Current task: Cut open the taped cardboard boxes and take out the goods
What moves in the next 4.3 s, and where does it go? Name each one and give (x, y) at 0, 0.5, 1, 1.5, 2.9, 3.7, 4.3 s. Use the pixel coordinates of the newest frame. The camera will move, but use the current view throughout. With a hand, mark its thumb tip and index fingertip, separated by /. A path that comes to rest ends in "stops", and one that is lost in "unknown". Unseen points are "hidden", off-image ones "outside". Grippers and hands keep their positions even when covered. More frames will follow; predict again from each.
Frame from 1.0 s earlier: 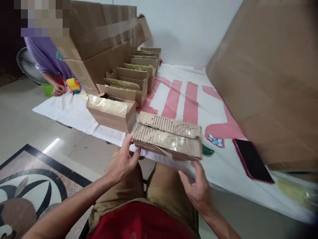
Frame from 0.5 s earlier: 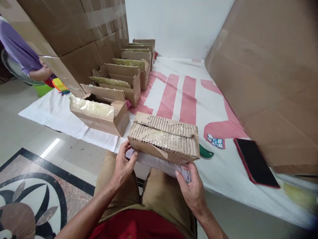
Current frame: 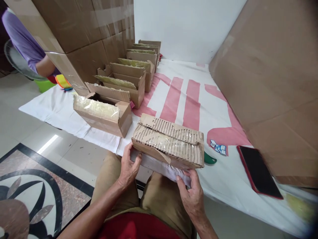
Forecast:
open cardboard box with taped flap: (103, 112) (103, 112) (103, 112) (103, 112) hidden (121, 94) (119, 93)
left hand: (139, 153)/(135, 142) (137, 154)/(135, 142) (138, 155)/(135, 143) (117, 145)/(107, 134) unknown
right hand: (179, 175)/(183, 169) (179, 173)/(182, 166) (179, 173)/(182, 166) (179, 172)/(184, 165) (178, 173)/(183, 168) (180, 172)/(184, 163) (198, 167)/(196, 157)

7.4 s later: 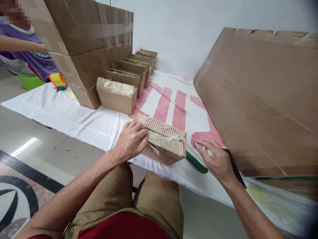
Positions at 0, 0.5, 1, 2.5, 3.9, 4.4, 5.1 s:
yellow snack box: hidden hidden (162, 137) (162, 137) (162, 137) (163, 135) (159, 131)
left hand: (147, 136)/(148, 136) (147, 138)/(147, 135) (142, 147)/(145, 152) (141, 156)/(149, 155) (147, 133)/(149, 127) (140, 120)/(147, 117) (132, 125)/(130, 123)
right hand: (195, 145)/(191, 143) (179, 138)/(167, 132) (180, 132)/(172, 128) (168, 125)/(164, 126) (192, 147)/(188, 150) (172, 144)/(173, 139) (167, 137)/(166, 130)

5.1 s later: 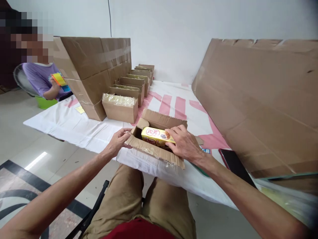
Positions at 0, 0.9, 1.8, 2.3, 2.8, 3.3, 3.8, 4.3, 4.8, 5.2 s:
cardboard box with torn corrugated flaps: (158, 139) (158, 135) (158, 135) (158, 135) (158, 135) (158, 135) (158, 135) (164, 134) (142, 133) (114, 126)
yellow snack box: (158, 136) (102, 145) (84, 94) (122, 38) (99, 124) (117, 115) (115, 117) (115, 117) (115, 117) hidden
left hand: (133, 133)/(132, 131) (85, 159)/(87, 141) (73, 110)/(76, 102) (98, 71)/(100, 58) (96, 131)/(95, 130) (109, 121)/(109, 117) (125, 145)/(125, 129) (142, 137)/(141, 126) (118, 136)/(118, 131) (95, 125)/(89, 120)
right hand: (166, 141)/(165, 136) (118, 151)/(113, 134) (107, 108)/(116, 91) (143, 71)/(151, 46) (116, 132)/(116, 122) (126, 125)/(129, 118) (144, 184)/(138, 180) (175, 164)/(185, 142) (159, 152)/(158, 143) (128, 133)/(129, 125)

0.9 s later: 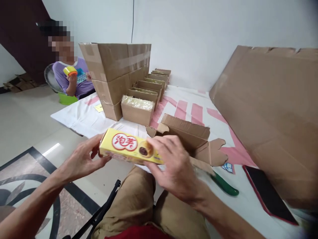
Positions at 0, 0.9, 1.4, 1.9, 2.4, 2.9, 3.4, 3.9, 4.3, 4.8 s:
cardboard box with torn corrugated flaps: (186, 143) (186, 143) (186, 143) (186, 143) (186, 143) (186, 143) (188, 143) (164, 139) (134, 128) (133, 124)
yellow snack box: (132, 147) (121, 97) (180, 50) (121, 125) (134, 118) (133, 119) (133, 119) (133, 119) hidden hidden
left hand: (111, 158)/(112, 141) (107, 111)/(106, 103) (140, 78)/(140, 65) (116, 131)/(114, 129) (126, 122)/(126, 118) (143, 148)/(143, 132) (163, 143)/(161, 132) (139, 139)/(138, 134) (116, 125)/(110, 120) (127, 139)/(120, 127)
right hand: (146, 155)/(142, 137) (137, 111)/(146, 96) (188, 81)/(199, 57) (135, 134)/(136, 124) (142, 127)/(146, 121) (160, 192)/(154, 186) (197, 177)/(211, 154) (180, 161)/(179, 152) (147, 137)/(148, 129) (142, 133)/(145, 123)

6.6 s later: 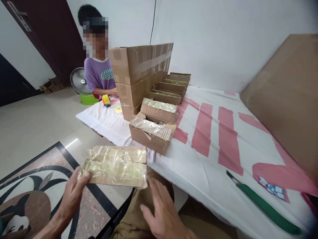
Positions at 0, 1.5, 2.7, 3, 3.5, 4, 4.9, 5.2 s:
cardboard box with torn corrugated flaps: (153, 131) (150, 128) (160, 114) (162, 110) (160, 112) stops
green utility knife: (258, 201) (258, 201) (258, 201) (258, 201) (258, 201) (258, 201) (246, 192) (262, 193)
cardboard box with shiny yellowish tape: (115, 167) (239, 174) (239, 174) (239, 174) (239, 174) (233, 174) (201, 166) (202, 166)
left hand: (93, 175)/(96, 170) (151, 148)/(142, 140) (162, 125)/(151, 118) (163, 122)/(152, 117) (162, 148)/(157, 145) (202, 167)/(187, 147) (178, 151)/(172, 144) (175, 145)/(171, 144)
right hand: (147, 201)/(146, 176) (155, 153)/(162, 140) (158, 157)/(162, 143) (158, 157)/(162, 144) (158, 163)/(160, 148) (289, 223)/(288, 206) (251, 197)/(246, 189) (267, 199)/(256, 189)

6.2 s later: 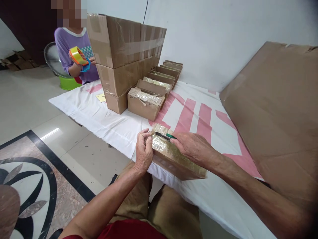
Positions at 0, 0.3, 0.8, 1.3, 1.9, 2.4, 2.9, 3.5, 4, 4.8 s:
green utility knife: (170, 136) (173, 140) (203, 152) (203, 155) (231, 161) (221, 187) (221, 187) (221, 187) (221, 187) hidden
cardboard box with shiny yellowish tape: (176, 155) (177, 154) (176, 154) (176, 154) (177, 153) (178, 153) (173, 153) (175, 151) (176, 152) (173, 150)
left hand: (149, 136)/(151, 136) (149, 136)/(151, 135) (149, 136)/(151, 136) (150, 136)/(152, 135) (152, 135)/(152, 133) (154, 142)/(151, 134) (147, 146)/(142, 150) (146, 149)/(142, 154) (154, 144)/(154, 144) (155, 147)/(152, 136)
right hand: (173, 138)/(172, 142) (180, 142)/(183, 148) (208, 154)/(217, 164) (208, 156)/(214, 166) (230, 163)/(223, 162) (214, 162)/(209, 151) (203, 160)/(194, 147) (201, 131)/(195, 131) (192, 137)/(186, 138) (182, 149)/(173, 146)

